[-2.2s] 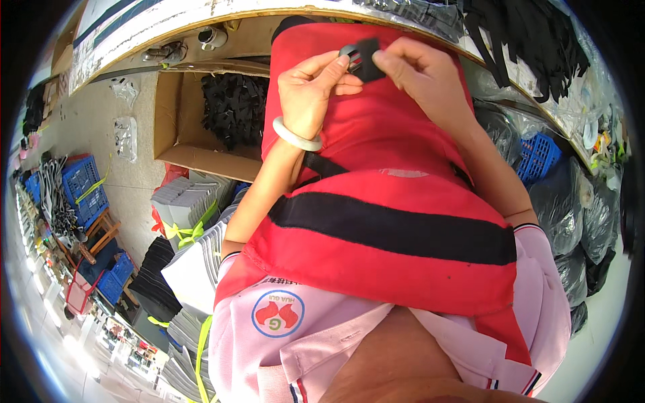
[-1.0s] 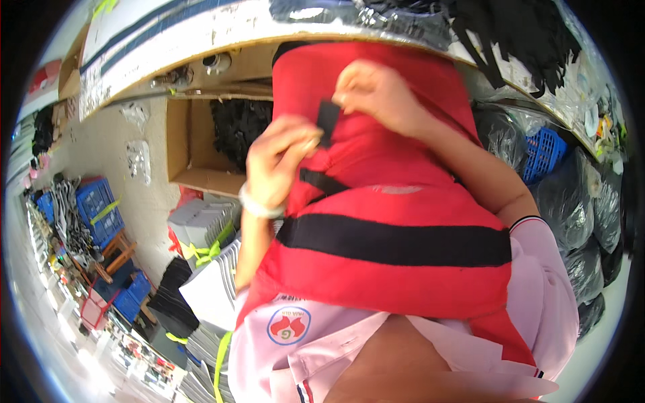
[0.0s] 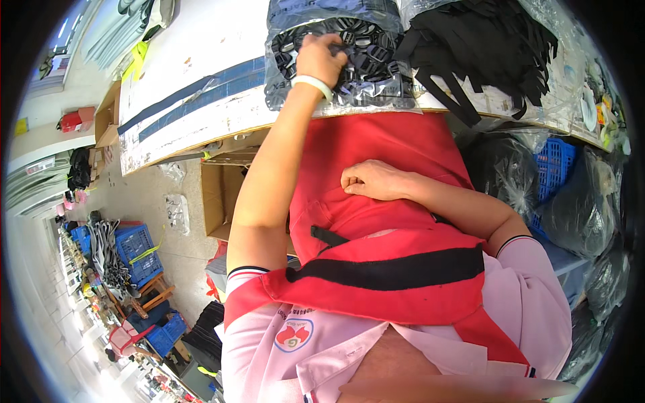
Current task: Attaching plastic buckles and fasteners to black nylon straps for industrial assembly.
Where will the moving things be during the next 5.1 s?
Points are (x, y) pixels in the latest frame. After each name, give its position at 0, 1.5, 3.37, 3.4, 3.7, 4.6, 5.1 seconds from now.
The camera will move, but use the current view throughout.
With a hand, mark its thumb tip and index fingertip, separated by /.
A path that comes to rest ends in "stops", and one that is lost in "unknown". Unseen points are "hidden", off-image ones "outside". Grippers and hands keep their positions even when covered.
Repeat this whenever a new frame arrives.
handful of black plastic buckles: (334, 48) (345, 177) (342, 170) (340, 169) (340, 171) (343, 186) (341, 186)
black nylon strap: hidden hidden (387, 173) (387, 174) (387, 174) (377, 182) (360, 170)
left hand: (338, 54)/(335, 39) (339, 150)/(360, 154) (360, 160)/(357, 150) (359, 160)/(356, 150) (356, 161)/(351, 153) (342, 159)/(354, 158) (341, 159)/(344, 153)
right hand: (350, 190)/(351, 187) (355, 150)/(351, 154) (370, 150)/(367, 162) (368, 150)/(367, 161) (366, 151)/(370, 160) (356, 163)/(353, 156) (357, 163)/(363, 166)

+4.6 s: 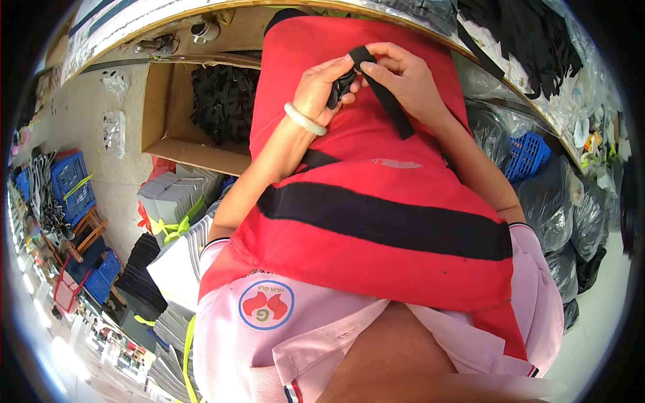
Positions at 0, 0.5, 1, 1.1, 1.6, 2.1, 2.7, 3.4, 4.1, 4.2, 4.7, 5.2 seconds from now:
handful of black plastic buckles: (340, 91) (341, 88) (321, 72) (323, 77) (307, 88) (294, 97) (315, 93) (338, 90) (305, 80) (304, 78) (304, 77) (312, 86)
black plastic buckle: (358, 64) (356, 52) (360, 77) (363, 86) (299, 98) hidden hidden hidden hidden hidden hidden hidden
black nylon strap: (386, 96) (371, 75) (358, 89) (360, 90) (295, 79) hidden hidden hidden hidden hidden hidden hidden
black plastic buckle: hidden hidden hidden hidden hidden hidden (346, 72) (349, 59) (328, 50) (329, 51) (330, 51) (335, 67)
left hand: (349, 58)/(362, 62) (352, 55)/(354, 51) (352, 86)/(358, 75) (353, 92)/(360, 82) (286, 104)/(288, 88) (318, 105)/(288, 54) (355, 86)/(347, 70) (340, 59)/(351, 67) (326, 64)/(329, 56) (328, 65)/(329, 56) (330, 65)/(329, 55) (331, 76)/(331, 66)
right hand: (368, 66)/(364, 59) (373, 65)/(375, 72) (371, 67)/(364, 74) (369, 69)/(365, 73) (323, 81)/(316, 65) (302, 92)/(303, 89) (351, 71)/(355, 72) (473, 27)/(476, 23) (345, 60)/(344, 73) (345, 58)/(344, 72) (347, 55)/(346, 68) (346, 53)/(338, 57)

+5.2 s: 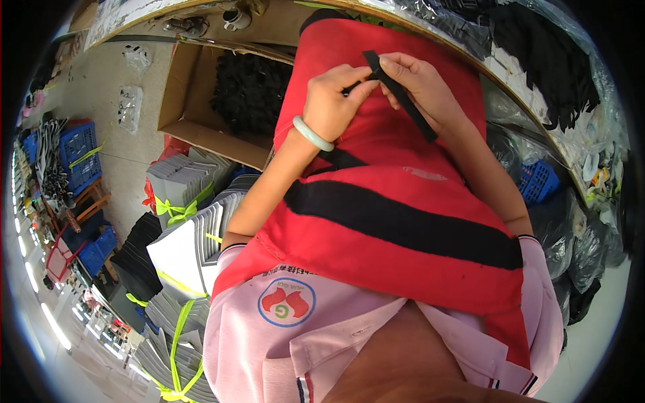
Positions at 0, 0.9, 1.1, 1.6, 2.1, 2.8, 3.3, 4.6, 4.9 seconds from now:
handful of black plastic buckles: (349, 89) (354, 97) hidden hidden hidden (329, 109) (331, 116) (354, 77) (356, 80)
black plastic buckle: (374, 74) (370, 68) (380, 90) (386, 116) (377, 117) hidden hidden hidden hidden
black nylon strap: (402, 97) (382, 81) (377, 98) (379, 98) (372, 99) hidden hidden hidden hidden
black plastic buckle: hidden hidden hidden hidden hidden hidden (365, 94) (385, 61) (385, 63)
left hand: (369, 82)/(369, 72) (369, 75)/(370, 64) (370, 94)/(375, 83) (375, 121)/(382, 110) (366, 121)/(373, 111) (353, 120)/(341, 67) (349, 87)/(363, 84) (384, 74)/(386, 71) (382, 76)/(381, 67)
right hand: (387, 62)/(377, 64) (391, 66)/(390, 79) (393, 81)/(386, 90) (393, 76)/(387, 82) (382, 77)/(381, 78) (338, 107)/(337, 109) (379, 87)/(375, 87) (401, 74)/(400, 78) (401, 70)/(398, 79)

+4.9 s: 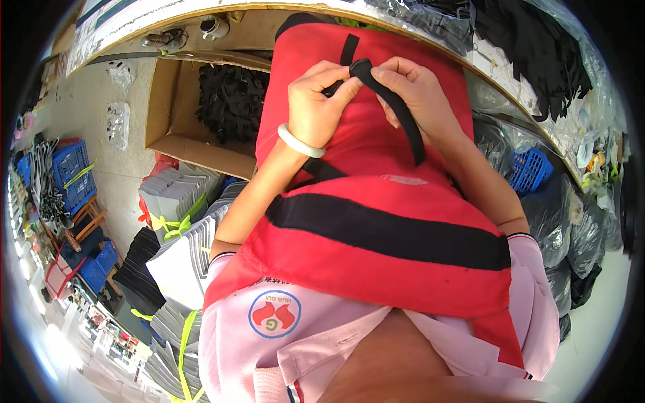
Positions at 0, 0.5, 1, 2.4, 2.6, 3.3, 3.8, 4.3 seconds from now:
handful of black plastic buckles: (332, 89) (336, 95) (341, 101) (216, 152) (239, 131) (318, 128) (317, 114) hidden
black nylon strap: (399, 106) (395, 102) (375, 74) (222, 96) hidden hidden hidden hidden
black nylon strap: (349, 48) (349, 48) (349, 48) (349, 48) (344, 67) (348, 104) stops
black plastic buckle: hidden hidden hidden hidden hidden (340, 103) (332, 69) (338, 72)
left hand: (358, 82)/(357, 72) (359, 87)/(357, 78) (353, 67)/(356, 66) (217, 119)/(220, 110) (234, 107)/(234, 88) (322, 91)/(353, 106) (325, 78)/(339, 84) (332, 84)/(331, 72)
right hand: (377, 74)/(374, 84) (377, 65)/(367, 70) (383, 68)/(380, 65) (360, 75)/(351, 63) (351, 73)/(341, 65) (349, 93)/(342, 93) (352, 82)/(350, 91) (355, 67)/(347, 77)

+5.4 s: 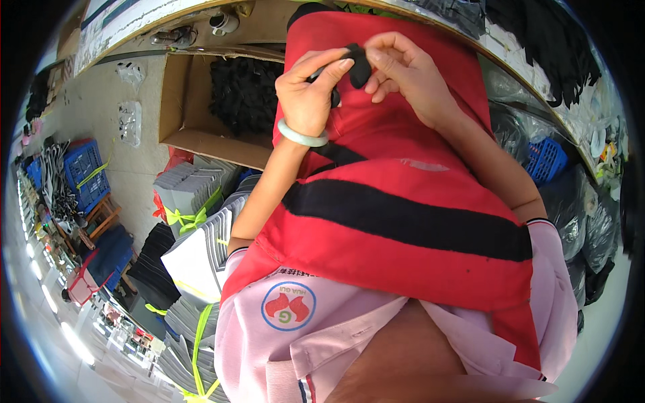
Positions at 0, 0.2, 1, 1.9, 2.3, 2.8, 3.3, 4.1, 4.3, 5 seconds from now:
handful of black plastic buckles: (333, 95) (335, 106) (210, 139) (319, 94) (332, 87) (349, 88) (340, 81) (348, 89) (346, 85) (338, 75)
black nylon strap: (359, 69) (361, 84) hidden hidden hidden hidden hidden hidden hidden hidden
black plastic buckle: (352, 54) (364, 76) hidden hidden hidden hidden hidden hidden hidden hidden
black plastic buckle: hidden hidden hidden (323, 65) (346, 64) (355, 49) (363, 57) (366, 63) (365, 53) (372, 54)
black nylon strap: hidden hidden hidden hidden hidden (401, 95) (414, 92) (399, 96) (381, 63) (381, 63)
left hand: (349, 66)/(348, 56) (356, 83)/(357, 70) (200, 123)/(206, 111) (323, 66)/(330, 67) (338, 55)/(351, 52) (362, 57)/(370, 53) (365, 70)/(364, 64) (352, 59)/(366, 62) (356, 58)/(363, 57) (367, 65)/(370, 54)
right hand: (371, 55)/(367, 64) (374, 64)/(368, 70) (465, 14)/(463, 8) (503, 6)/outside unknown

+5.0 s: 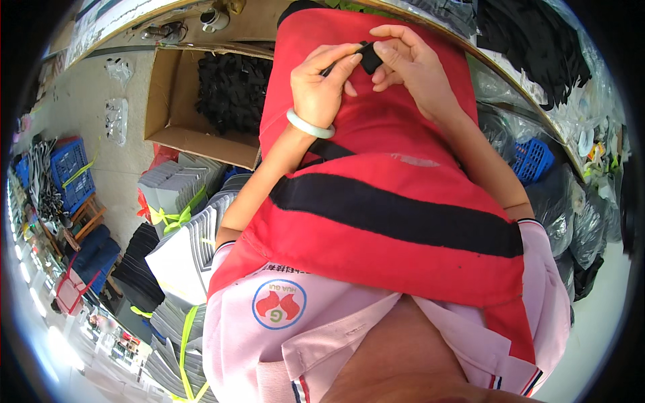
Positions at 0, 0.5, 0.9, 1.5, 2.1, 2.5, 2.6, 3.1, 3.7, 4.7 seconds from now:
handful of black plastic buckles: (328, 71) (328, 88) hidden hidden (323, 85) (324, 86) (324, 85) (327, 83) (329, 79) (319, 85)
black plastic buckle: (363, 50) (371, 82) (321, 101) hidden hidden hidden hidden hidden hidden hidden
black nylon strap: (371, 59) (369, 65) (322, 81) hidden hidden hidden hidden hidden hidden hidden
black plastic buckle: hidden hidden hidden (327, 77) (330, 64) (336, 59) (336, 51) (340, 55) (349, 61) (363, 69)
black nylon strap: hidden hidden hidden hidden hidden hidden (398, 2) (388, 74) (386, 81) (358, 78)
left hand: (357, 61)/(360, 51) (358, 81)/(364, 76) (306, 103)/(312, 95) (327, 79)/(324, 59) (334, 58)/(339, 49) (331, 54)/(345, 47) (332, 53)/(347, 43) (333, 53)/(346, 48) (335, 49)/(349, 50) (352, 73)/(358, 65)
right hand: (381, 47)/(375, 37) (379, 44)/(369, 44) (332, 65)/(326, 56) (341, 64)/(334, 68) (497, 12)/(500, 6) outside (430, 12)/(421, 12) (375, 53)/(369, 72) (364, 51)/(350, 51) (373, 57)/(366, 66)

